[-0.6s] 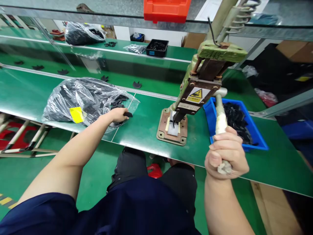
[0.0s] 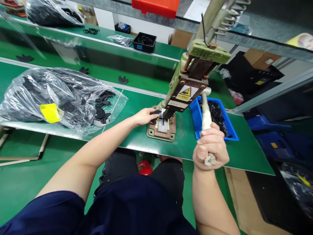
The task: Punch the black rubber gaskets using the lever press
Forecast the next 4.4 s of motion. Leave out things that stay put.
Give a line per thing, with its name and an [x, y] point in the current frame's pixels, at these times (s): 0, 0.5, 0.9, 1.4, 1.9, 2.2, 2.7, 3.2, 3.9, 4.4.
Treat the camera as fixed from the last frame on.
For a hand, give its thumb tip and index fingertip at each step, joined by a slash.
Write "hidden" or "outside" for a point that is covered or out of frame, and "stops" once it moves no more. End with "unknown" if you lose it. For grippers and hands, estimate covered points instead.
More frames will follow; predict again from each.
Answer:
tape-wrapped press lever: [206, 119] [207, 119] [207, 119] [269, 88] [276, 92] stops
curved black rubber gasket: [163, 121] [163, 121] [163, 121] [163, 121] [165, 142] [169, 148] hidden hidden hidden hidden
curved black rubber gasket: [156, 114] [162, 115] [166, 112] [158, 119] [149, 153] [158, 166] [173, 161] [180, 166] [155, 82] [76, 67]
left hand: [160, 115]/[157, 116] [162, 117]/[156, 117] [162, 118]/[158, 118] [161, 115]/[157, 118] [163, 136]/[153, 139] [168, 142]/[157, 144] [164, 140]/[157, 138] [170, 144]/[159, 142] [151, 88]/[148, 91] [150, 107]/[147, 107]
right hand: [200, 145]/[199, 149] [201, 146]/[200, 150] [200, 145]/[200, 150] [267, 106]/[310, 74] [160, 141]/[163, 137] [164, 146]/[164, 144] [166, 149]/[165, 146] [169, 151]/[168, 147] [199, 147]/[198, 143] [213, 125]/[216, 125]

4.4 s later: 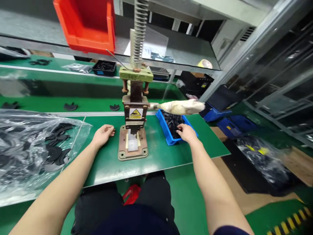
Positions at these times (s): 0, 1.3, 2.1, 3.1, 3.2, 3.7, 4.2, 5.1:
tape-wrapped press lever: [179, 106] [179, 106] [179, 106] [178, 106] [179, 107] [161, 127] [156, 128] [155, 128]
small black plastic strip: hidden [168, 139] [133, 180] [130, 137] [130, 138] [132, 137] [129, 137] [126, 137]
left hand: [117, 127]/[114, 128] [116, 141]/[114, 141] [132, 183]/[134, 177] [129, 137]/[129, 136] [130, 137]/[131, 138] [130, 137]/[132, 137] [128, 139]/[130, 137] [68, 150]/[68, 146]
right hand: [176, 129]/[178, 128] [168, 137]/[168, 135] [139, 178]/[138, 175] [201, 105]/[182, 88] [200, 104]/[165, 92] [172, 150]/[166, 140] [155, 157]/[157, 161] [154, 156]/[158, 159]

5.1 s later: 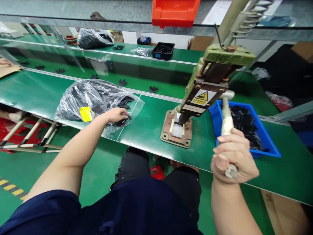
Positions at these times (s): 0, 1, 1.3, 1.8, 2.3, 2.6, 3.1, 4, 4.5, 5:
curved black rubber gasket: [124, 119] [173, 123] [174, 123] [175, 123] [177, 126] stops
curved black rubber gasket: hidden hidden hidden hidden [122, 121] [117, 123] [128, 126] [170, 120] stops
left hand: [128, 118]/[128, 116] [181, 123]/[176, 122] [182, 125]/[179, 122] [181, 120]/[175, 122] [124, 123]/[127, 120] [117, 127]/[120, 122] [125, 127]/[125, 125] [173, 121]/[168, 121] [175, 122]/[169, 122] [176, 122]/[171, 123]
right hand: [217, 153]/[215, 158] [218, 156]/[216, 160] [221, 157]/[216, 160] [219, 156]/[217, 160] [217, 154]/[215, 157] [217, 153]/[216, 156] [218, 154]/[215, 158] [220, 154]/[216, 158] stops

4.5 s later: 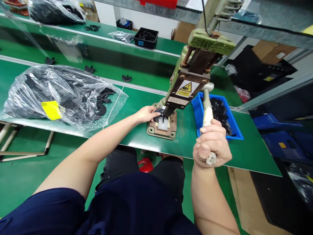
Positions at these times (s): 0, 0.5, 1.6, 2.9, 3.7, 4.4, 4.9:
tape-wrapped press lever: [208, 116] [208, 115] [287, 85] stops
curved black rubber gasket: [163, 119] [163, 119] [169, 147] hidden hidden hidden hidden
curved black rubber gasket: [158, 114] [158, 114] [147, 155] [170, 161] [147, 82] stops
small black plastic strip: hidden hidden hidden hidden hidden [212, 125] [230, 123]
left hand: [161, 114]/[156, 115] [163, 115]/[158, 116] [166, 144]/[157, 145] [169, 141]/[160, 142] [147, 84]/[145, 86] [147, 110]/[144, 110] [145, 112]/[142, 113]
right hand: [203, 144]/[199, 148] [204, 144]/[199, 148] [163, 145]/[164, 144] [168, 151]/[167, 147] [200, 146]/[201, 140] [207, 123]/[210, 122] [229, 120]/[224, 120]

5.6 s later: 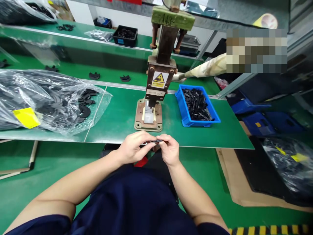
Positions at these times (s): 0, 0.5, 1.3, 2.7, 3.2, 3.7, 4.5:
tape-wrapped press lever: [221, 64] [221, 64] [189, 93] [180, 100] [181, 101] stops
small black plastic strip: [156, 142] [150, 130] [149, 110] [148, 110] [148, 110] hidden hidden
curved black rubber gasket: hidden hidden hidden [111, 107] [133, 107] [145, 110] [146, 111]
left hand: [153, 145]/[157, 141] [144, 132]/[146, 130] [145, 112]/[150, 112] [112, 111]/[111, 109] [135, 108]/[132, 110] [152, 109]/[146, 108] [153, 110]/[149, 109]
right hand: [160, 142]/[157, 138] [162, 136]/[158, 134] [189, 113]/[190, 123] [177, 127]/[177, 133] stops

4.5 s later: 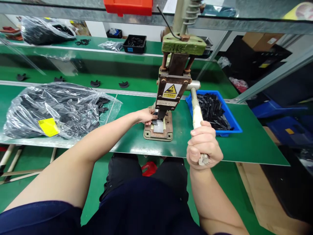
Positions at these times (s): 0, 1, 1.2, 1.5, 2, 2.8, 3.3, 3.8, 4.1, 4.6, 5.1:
curved black rubber gasket: hidden hidden [101, 109] [104, 108] [142, 119] [149, 115] [152, 117] stops
left hand: [161, 119]/[158, 117] [103, 112]/[106, 104] [101, 113]/[104, 107] [108, 110]/[107, 109] [144, 120]/[141, 121] [152, 116]/[149, 113] [155, 119]/[152, 116] [157, 118]/[150, 117] stops

